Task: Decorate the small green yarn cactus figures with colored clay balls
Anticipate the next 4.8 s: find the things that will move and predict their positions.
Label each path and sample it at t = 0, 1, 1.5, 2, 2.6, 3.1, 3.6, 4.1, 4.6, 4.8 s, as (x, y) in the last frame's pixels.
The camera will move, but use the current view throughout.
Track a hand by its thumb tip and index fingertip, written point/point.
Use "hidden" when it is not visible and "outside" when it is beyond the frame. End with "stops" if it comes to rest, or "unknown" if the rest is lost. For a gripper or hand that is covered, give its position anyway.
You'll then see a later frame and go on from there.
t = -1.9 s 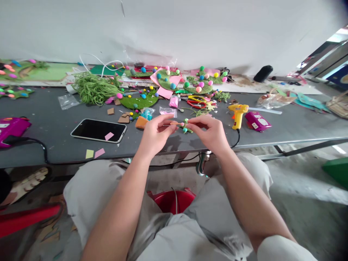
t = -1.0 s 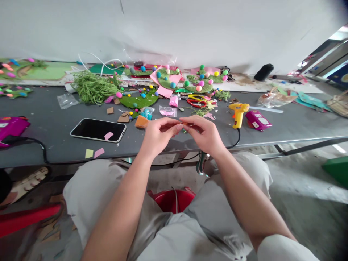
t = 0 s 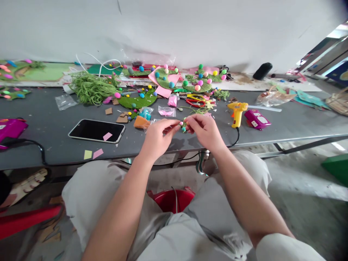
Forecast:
left hand: (183, 127)/(183, 124) (176, 117)/(178, 120) (181, 122)/(179, 123) (183, 124)/(178, 124) (183, 125)/(179, 125) (182, 122)/(181, 120) (179, 121)/(177, 118) (177, 119)/(175, 121) (177, 120)/(176, 119) (174, 120)/(172, 113)
right hand: (186, 118)/(185, 125) (185, 125)/(184, 122) (180, 128)/(180, 123) (183, 127)/(179, 128) (181, 127)/(179, 129) (193, 115)/(190, 116) (190, 117)/(186, 122) (187, 122)/(188, 119) (196, 120)/(189, 119) (190, 127)/(192, 126)

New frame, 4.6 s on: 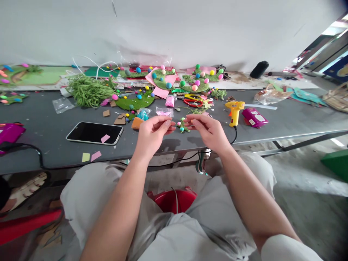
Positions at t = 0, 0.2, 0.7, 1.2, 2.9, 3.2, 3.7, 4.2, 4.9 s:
yellow hot glue gun: (234, 110) (234, 110) (234, 110) (234, 110) (235, 108) (236, 103) (217, 124) (211, 126) (211, 126)
left hand: (174, 120)/(172, 119) (170, 120)/(168, 113) (159, 120)/(160, 118) (162, 124)/(166, 120) (187, 115)/(184, 117) (187, 116)/(186, 116) (184, 116)/(183, 117) (182, 117)/(182, 118) (184, 121)/(181, 118)
right hand: (192, 120)/(185, 119) (187, 127)/(188, 126) (193, 126)/(193, 124) (195, 128)/(194, 126) (225, 115)/(232, 117) (228, 109)/(227, 110) (205, 130)/(206, 134) (201, 133)/(201, 135) (201, 133)/(198, 132)

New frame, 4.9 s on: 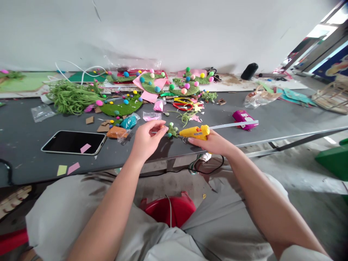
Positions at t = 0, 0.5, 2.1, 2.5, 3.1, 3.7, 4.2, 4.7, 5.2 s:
yellow hot glue gun: (197, 133) (212, 126) (217, 117) stops
left hand: (169, 128)/(167, 124) (172, 130)/(171, 128) (150, 123)/(166, 118) (158, 122)/(175, 120) (155, 123)/(169, 126) (155, 126)/(154, 121) (156, 127)/(155, 122) (157, 129)/(156, 124) (159, 129)/(158, 125)
right hand: (188, 140)/(186, 138) (202, 131)/(204, 132) (146, 144)/(145, 121) (143, 159)/(142, 122) (166, 142)/(163, 143) (178, 133)/(178, 133) (177, 135)/(176, 135) (185, 136)/(178, 133) (185, 137)/(177, 134)

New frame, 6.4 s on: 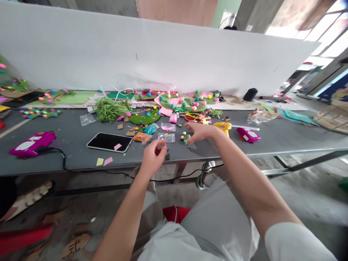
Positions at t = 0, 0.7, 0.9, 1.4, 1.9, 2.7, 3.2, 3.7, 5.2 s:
green yarn cactus with colored clay balls: (185, 138) (186, 137) (185, 137) (202, 94) (202, 95) hidden hidden hidden hidden
left hand: (167, 147)/(167, 144) (168, 147)/(168, 144) (168, 147)/(168, 144) (166, 148)/(168, 145) (167, 147)/(169, 145) (169, 146)/(170, 146) (171, 149)/(173, 147) (171, 148)/(172, 147) (167, 142)/(165, 139)
right hand: (187, 143)/(183, 127) (188, 144)/(184, 128) (187, 143)/(185, 127) (203, 103)/(207, 89) (204, 105)/(206, 95) (201, 109)/(204, 102) (211, 113)/(214, 112) unknown

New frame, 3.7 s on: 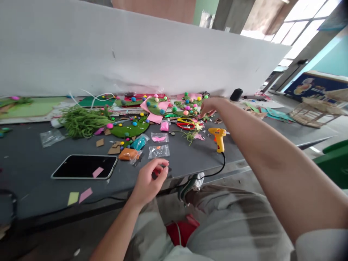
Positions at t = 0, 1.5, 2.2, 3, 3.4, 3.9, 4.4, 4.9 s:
plain green yarn cactus: hidden (164, 153) (175, 154) (176, 154) (180, 154) stops
left hand: (168, 168)/(168, 165) (162, 160)/(159, 156) (177, 159)/(175, 155) (177, 161)/(176, 154) (179, 152)/(179, 148) (185, 159)/(182, 154) (179, 155)/(175, 151) (180, 158)/(176, 153)

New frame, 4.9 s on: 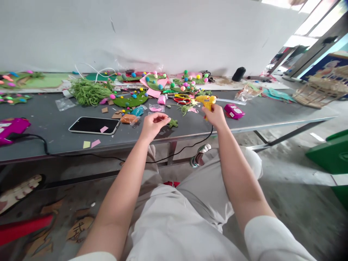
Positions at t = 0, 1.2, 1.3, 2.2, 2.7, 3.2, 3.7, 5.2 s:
yellow hot glue gun: (207, 102) (193, 115) (193, 115) (207, 107) stops
left hand: (171, 119)/(168, 117) (169, 118)/(170, 117) (169, 118)/(170, 117) (170, 120)/(171, 117) (176, 119)/(177, 117) (174, 118)/(176, 116) (174, 121)/(177, 119) (167, 108)/(167, 107)
right hand: (202, 108)/(203, 110) (188, 120)/(197, 127) (188, 120)/(197, 127) (201, 110)/(204, 114) (201, 110)/(205, 115) (201, 110)/(204, 115) (201, 110)/(204, 114) (170, 118)/(171, 105)

